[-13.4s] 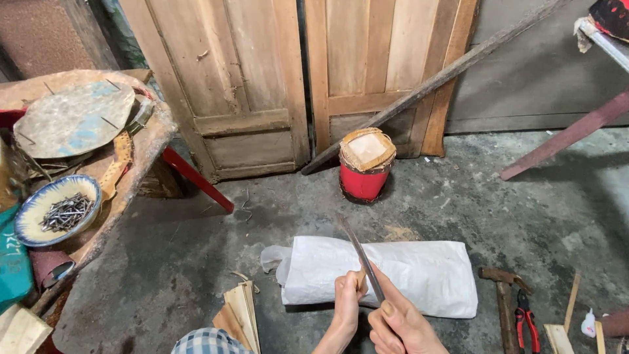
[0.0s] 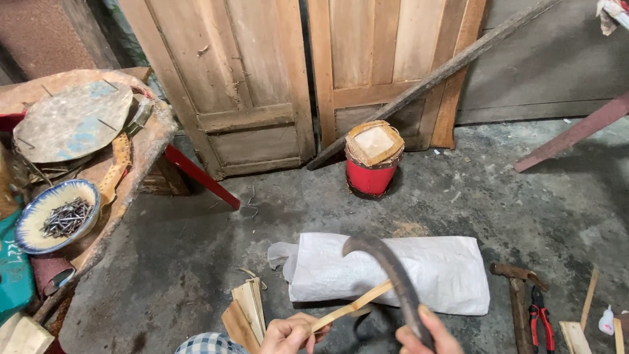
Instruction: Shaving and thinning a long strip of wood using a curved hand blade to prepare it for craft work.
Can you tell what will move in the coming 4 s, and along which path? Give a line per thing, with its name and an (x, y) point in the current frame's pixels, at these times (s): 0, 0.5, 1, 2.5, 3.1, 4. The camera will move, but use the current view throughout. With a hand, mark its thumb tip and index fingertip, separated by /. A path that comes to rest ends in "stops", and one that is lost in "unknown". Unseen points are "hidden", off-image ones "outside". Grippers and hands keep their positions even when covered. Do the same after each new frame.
curved metal hand blade: hidden hidden (358, 295) (363, 288) (384, 294) (403, 289)
long thin wood strip: (334, 316) (351, 313) (339, 309) (353, 303) (372, 300) (385, 296)
left hand: (312, 321)/(312, 347) (334, 310)/(331, 342) (330, 311)/(330, 332) (353, 297)/(347, 310) (349, 299)/(348, 313) (357, 304)/(352, 336)

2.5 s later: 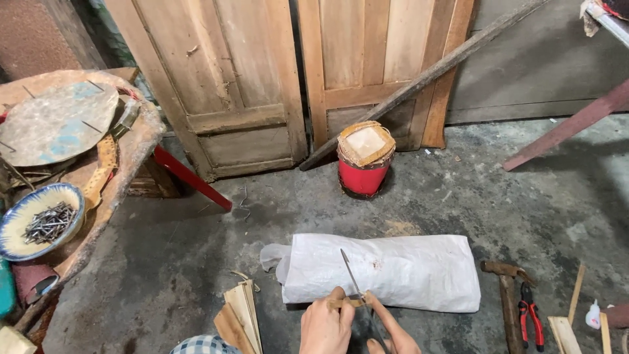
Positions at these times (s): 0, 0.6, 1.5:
curved metal hand blade: (356, 287) (376, 293) (395, 287)
long thin wood strip: (346, 303) (364, 299) (377, 295)
left hand: (345, 296)/(340, 310) (342, 299)/(341, 313) (349, 304)/(344, 336)
right hand: (366, 328)/(370, 293) (379, 325)/(376, 298) (395, 321)/(389, 294)

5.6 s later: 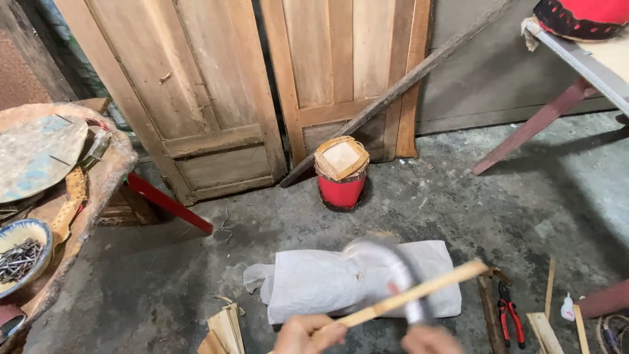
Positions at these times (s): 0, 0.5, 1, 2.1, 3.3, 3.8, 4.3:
curved metal hand blade: (404, 281) (386, 292) (367, 303) (331, 328) (370, 303) (453, 282) (424, 295)
long thin wood strip: (371, 312) (371, 319) (367, 320) (328, 337) (358, 310) (279, 301) (314, 308)
left hand: (348, 326)/(342, 343) (352, 325)/(347, 347) (356, 330)/(350, 313) (317, 335)/(319, 353) (315, 329)/(315, 337) (243, 331)/(252, 308) (299, 311)/(301, 324)

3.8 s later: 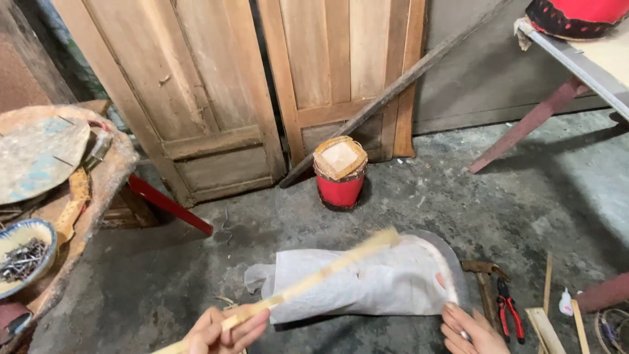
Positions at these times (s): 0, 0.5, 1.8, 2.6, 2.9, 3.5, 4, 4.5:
curved metal hand blade: (451, 275) (423, 288) (347, 322) (353, 273) (337, 278) (341, 286) (351, 280) (361, 275)
long thin wood strip: (280, 297) (315, 303) (339, 353) (323, 287) (315, 295) (322, 290) (333, 286) (333, 281)
left hand: (245, 326)/(253, 304) (300, 306)/(303, 319) (360, 339)/outside (342, 278)/(349, 293) (326, 287)/(332, 303) (303, 301)/(303, 312) (284, 310)/(288, 317) (297, 292)/(304, 297)
right hand: (442, 302)/(446, 313) (454, 314)/(405, 299) (363, 340)/(349, 347) (359, 289)/(353, 273) (348, 293)/(340, 281) (348, 288)/(345, 301) (358, 284)/(357, 298) (368, 277)/(361, 284)

